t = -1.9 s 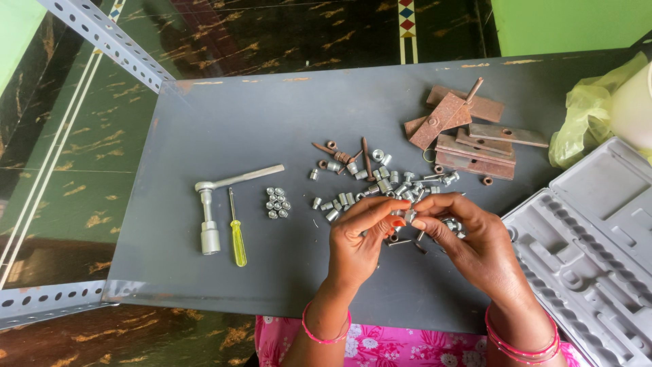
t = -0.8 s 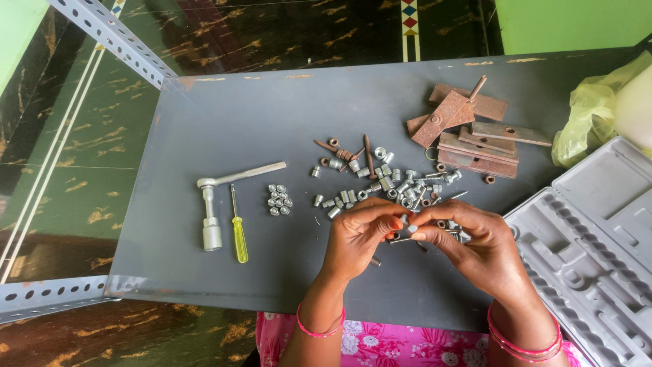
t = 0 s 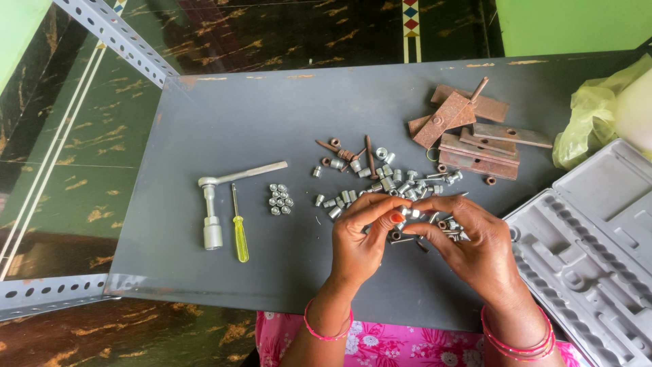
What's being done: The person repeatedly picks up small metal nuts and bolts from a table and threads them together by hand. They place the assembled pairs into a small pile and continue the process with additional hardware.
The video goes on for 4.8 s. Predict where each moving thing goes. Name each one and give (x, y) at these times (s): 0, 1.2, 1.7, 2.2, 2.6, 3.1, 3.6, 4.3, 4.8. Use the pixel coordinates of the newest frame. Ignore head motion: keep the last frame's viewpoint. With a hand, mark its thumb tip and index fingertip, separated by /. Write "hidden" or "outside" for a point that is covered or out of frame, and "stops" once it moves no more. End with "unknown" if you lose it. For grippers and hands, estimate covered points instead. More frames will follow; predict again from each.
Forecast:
left hand: (398, 210)/(404, 199) (394, 214)/(389, 187) (390, 205)/(398, 195) (405, 215)/(410, 202) (404, 213)/(411, 200) (395, 221)/(394, 193) (394, 214)/(404, 199) (401, 217)/(410, 204) (396, 219)/(404, 198)

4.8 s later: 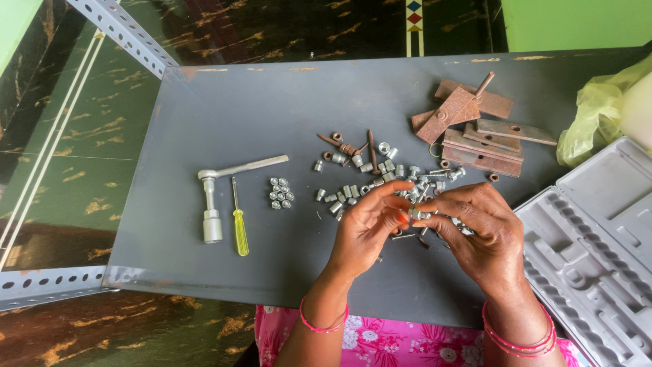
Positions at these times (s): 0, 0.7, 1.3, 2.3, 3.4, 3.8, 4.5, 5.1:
short silver bolt with hex nut: (419, 214) (416, 218) (411, 210) (263, 185) (274, 189) stops
left hand: (397, 215)/(406, 194) (402, 216)/(415, 209) (404, 211)/(408, 199) (167, 211)/(147, 195) (155, 216)/(136, 200) (168, 214)/(149, 198) (378, 197)/(383, 182) (395, 208)/(398, 196)
right hand: (421, 223)/(424, 203) (418, 225)/(423, 205) (422, 222)/(419, 202) (272, 194)/(267, 181) (286, 173)/(266, 177) (308, 186)/(291, 180) (429, 222)/(422, 195) (474, 215)/(449, 204)

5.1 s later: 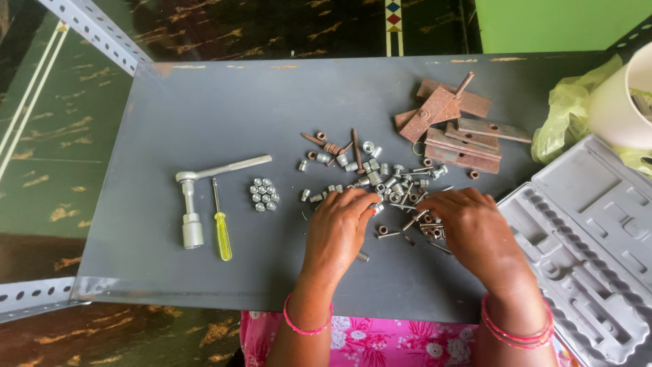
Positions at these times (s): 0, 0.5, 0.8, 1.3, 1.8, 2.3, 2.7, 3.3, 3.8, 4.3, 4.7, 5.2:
short silver bolt with hex nut: hidden hidden (442, 219) (430, 213) (420, 213) (420, 208) (419, 212) (413, 223) (414, 222) (412, 220) stops
left hand: (372, 210)/(375, 198) (385, 208)/(384, 200) (391, 217)/(390, 207) (427, 233)/(417, 197) (412, 220)/(413, 201) (413, 217)/(415, 193) (415, 221)/(409, 198) (395, 219)/(403, 205) (398, 223)/(405, 210) (400, 222)/(402, 206) stops
right hand: (446, 214)/(424, 204) (449, 220)/(447, 211) (440, 227)/(443, 216) (443, 224)/(444, 206) (427, 222)/(420, 208) (422, 218)/(420, 205) (430, 219)/(420, 208) (419, 221)/(418, 225) (421, 226)/(425, 218) (419, 228)/(426, 216) (423, 230)/(427, 208) (418, 233)/(424, 210)

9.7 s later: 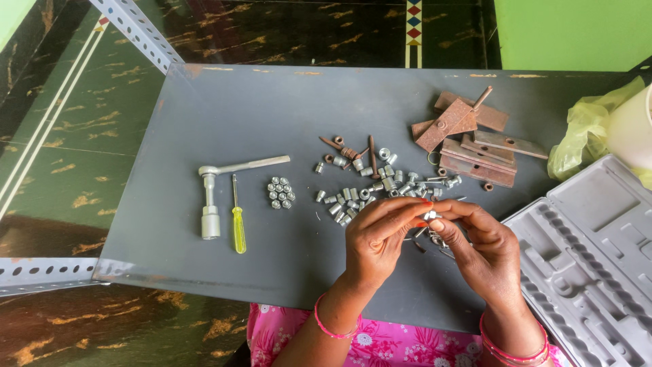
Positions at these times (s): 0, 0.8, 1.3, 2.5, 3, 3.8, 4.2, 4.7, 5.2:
short silver bolt with hex nut: (431, 215) (432, 220) (431, 218) (291, 177) (285, 175) (296, 174) stops
left hand: (417, 216)/(428, 201) (420, 219)/(428, 203) (414, 216)/(425, 204) (133, 230)/(167, 203) (135, 231)/(169, 205) (160, 212)/(196, 192) (326, 178)/(333, 166) (394, 196)/(396, 176) (437, 214)/(437, 196)
right hand: (436, 225)/(435, 207) (440, 228)/(429, 212) (439, 222)/(428, 209) (292, 175)/(289, 171) (290, 174)/(292, 169) (377, 181)/(376, 165) (452, 210)/(447, 192) (465, 204)/(455, 184) (453, 203)/(456, 192)

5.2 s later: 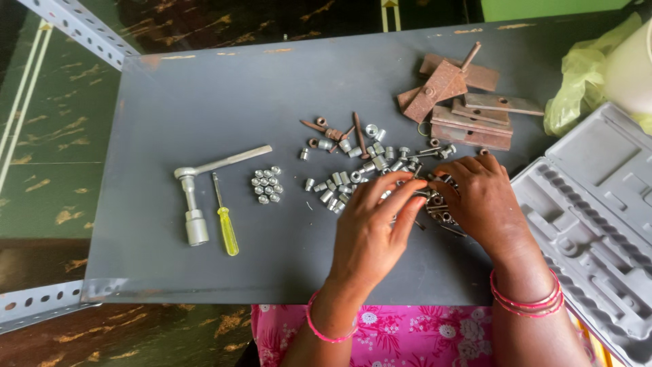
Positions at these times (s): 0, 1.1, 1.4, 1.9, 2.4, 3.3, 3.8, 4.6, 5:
short silver bolt with hex nut: hidden (426, 212) (425, 210) (399, 204) (260, 181) (246, 169) stops
left hand: (422, 201)/(420, 182) (416, 213)/(423, 199) (415, 208)/(419, 193) (260, 184)/(269, 169) (109, 250)/(132, 229) (108, 246)/(131, 226) (122, 240)/(144, 221) (255, 184)/(272, 178) (294, 172)/(305, 166)
right hand: (436, 184)/(439, 173) (423, 224)/(427, 200) (424, 218)/(428, 199) (422, 203)/(421, 194) (297, 173)/(289, 163) (265, 155)/(271, 153) (271, 158)/(276, 153) (451, 128)/(435, 116) (452, 158)/(442, 148)

